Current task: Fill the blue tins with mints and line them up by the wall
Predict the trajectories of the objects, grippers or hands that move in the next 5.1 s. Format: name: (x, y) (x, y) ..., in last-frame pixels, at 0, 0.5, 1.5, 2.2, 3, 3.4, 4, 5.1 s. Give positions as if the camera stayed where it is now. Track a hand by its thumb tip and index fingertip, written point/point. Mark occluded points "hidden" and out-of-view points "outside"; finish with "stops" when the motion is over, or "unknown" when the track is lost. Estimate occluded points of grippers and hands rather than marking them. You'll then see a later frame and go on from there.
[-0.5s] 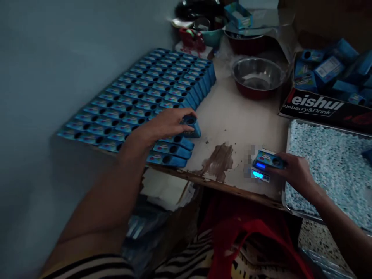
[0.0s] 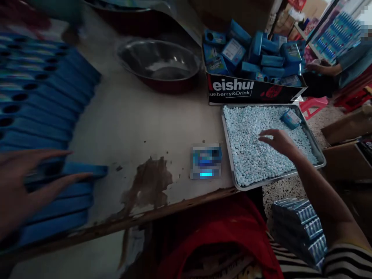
blue mint tin: (291, 119) (282, 118) (250, 116) (242, 122) (270, 124) (279, 116) (280, 127) (265, 119)

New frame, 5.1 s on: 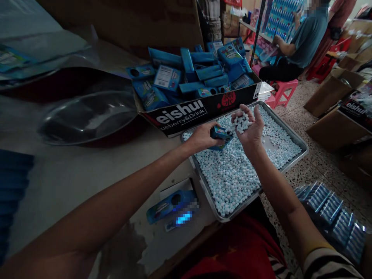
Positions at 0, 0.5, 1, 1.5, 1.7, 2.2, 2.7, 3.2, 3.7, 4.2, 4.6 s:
blue mint tin: (221, 136) (220, 136) (212, 136) (213, 143) (213, 143) (213, 141) (208, 139) (202, 143) (207, 145) (201, 136) (125, 158)
left hand: (225, 143)/(222, 132) (224, 142)/(221, 131) (217, 144)/(213, 131) (220, 148)/(214, 137) (220, 150)/(215, 137) (219, 147)/(213, 134) (212, 146)/(206, 135) (210, 150)/(204, 137) (213, 152)/(208, 138) (201, 142)/(194, 128) (135, 164)/(105, 151)
right hand: (255, 103)/(242, 107) (251, 104)/(232, 112) (227, 163)/(225, 152) (241, 111)/(237, 118) (238, 105)/(233, 118) (241, 104)/(220, 118) (225, 157)/(226, 141) (237, 116)/(237, 126) (228, 107)/(229, 123) (233, 147)/(229, 144) (221, 171)/(222, 164)

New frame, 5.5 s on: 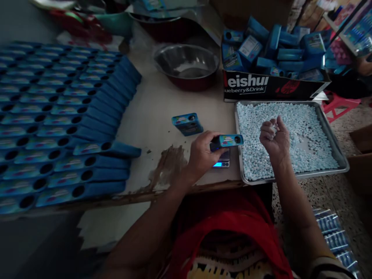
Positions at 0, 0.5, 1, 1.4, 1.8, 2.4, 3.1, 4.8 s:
blue mint tin: (228, 142) (258, 132) (214, 143) (215, 144) (215, 144) (215, 144) (215, 144) (122, 143)
blue mint tin: (187, 124) (187, 124) (187, 124) (187, 124) (187, 124) (187, 124) (187, 124) (217, 144)
left hand: (227, 147)/(225, 137) (256, 140)/(254, 126) (218, 150)/(210, 139) (185, 155)/(178, 141) (176, 150)/(171, 140) (188, 153)/(182, 135) (206, 149)/(202, 133) (139, 137)/(130, 133)
right hand: (277, 111)/(277, 122) (299, 96)/(286, 115) (267, 128)/(271, 132) (261, 124)/(264, 124) (254, 124)/(256, 124) (238, 123)/(240, 123) (218, 132)/(222, 135) (224, 151)/(227, 139)

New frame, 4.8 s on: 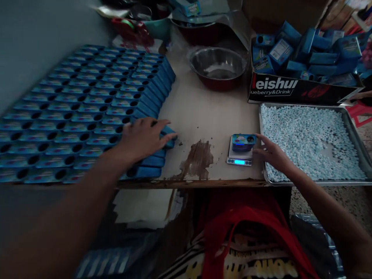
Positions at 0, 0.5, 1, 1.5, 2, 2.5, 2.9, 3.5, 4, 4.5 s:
blue mint tin: (166, 135) (147, 130) stops
left hand: (178, 131)/(169, 127) (204, 134)/(203, 122) (228, 141)/(223, 124) (236, 145)/(231, 129) (232, 134)/(231, 133) (250, 136)/(251, 135) (218, 134)/(217, 129) (217, 136)/(214, 126) (230, 149)/(224, 129) (244, 147)/(246, 134)
right hand: (250, 150)/(251, 139) (284, 118)/(285, 129) (265, 99)/(261, 109) (252, 104)/(252, 118) (284, 127)/(286, 128) (265, 133)/(266, 133) (247, 140)/(246, 137) (288, 135)/(291, 134) (255, 118)/(258, 126) (275, 124)/(276, 127)

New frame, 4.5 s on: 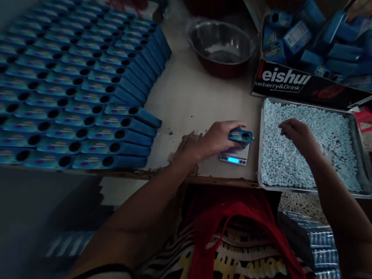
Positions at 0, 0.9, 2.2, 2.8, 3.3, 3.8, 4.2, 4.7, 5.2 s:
blue mint tin: (240, 138) (263, 122) (247, 121) (145, 100) hidden hidden hidden hidden (135, 103)
blue mint tin: (280, 20) (280, 20) (280, 20) (280, 20) (280, 20) (278, 27) (279, 26) (240, 61) (214, 98)
blue mint tins with white label: (297, 37) (297, 37) (297, 37) (297, 37) (297, 37) (291, 42) (297, 36) (252, 95) (235, 111)
left hand: (241, 147)/(245, 132) (257, 129)/(268, 127) (253, 128)/(248, 119) (149, 95)/(151, 92) (163, 107)/(167, 97) (268, 36)/(277, 24) (274, 35)/(280, 27) (238, 69)/(234, 58) (219, 106)/(213, 97)
right hand: (279, 125)/(279, 128) (272, 131)/(274, 128) (259, 110)/(255, 109) (297, 128)/(294, 125) (310, 53)/(310, 48) (287, 62)/(290, 34) (289, 54)/(300, 23) (254, 108)/(242, 88) (240, 127)/(232, 106)

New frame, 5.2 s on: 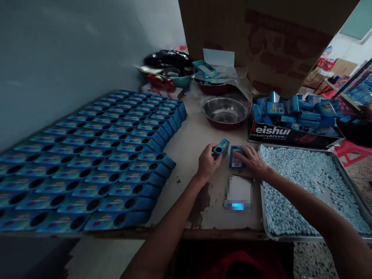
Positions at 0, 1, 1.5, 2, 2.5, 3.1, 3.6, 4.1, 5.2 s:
blue mint tin: (220, 149) (225, 150) (228, 209) (267, 265) (275, 161) (286, 167) (299, 180) (311, 183) (287, 173)
blue mint tins with white label: (237, 157) (229, 154) (234, 213) (269, 274) (281, 155) (292, 161) (306, 173) (321, 176) (293, 168)
left hand: (224, 154)/(219, 147) (231, 161)/(223, 146) (218, 202)/(236, 166) (267, 207)/(261, 191) (280, 166)/(273, 153) (295, 166)/(286, 162) (310, 180)/(300, 174) (320, 191)/(310, 168) (294, 182)/(286, 165)
right hand: (241, 170)/(233, 153) (233, 158)/(228, 141) (234, 195)/(225, 205) (271, 229)/(253, 235) (288, 161)/(284, 152) (311, 158)/(302, 159) (308, 170)/(304, 169) (322, 171)/(316, 169) (331, 152)/(317, 152)

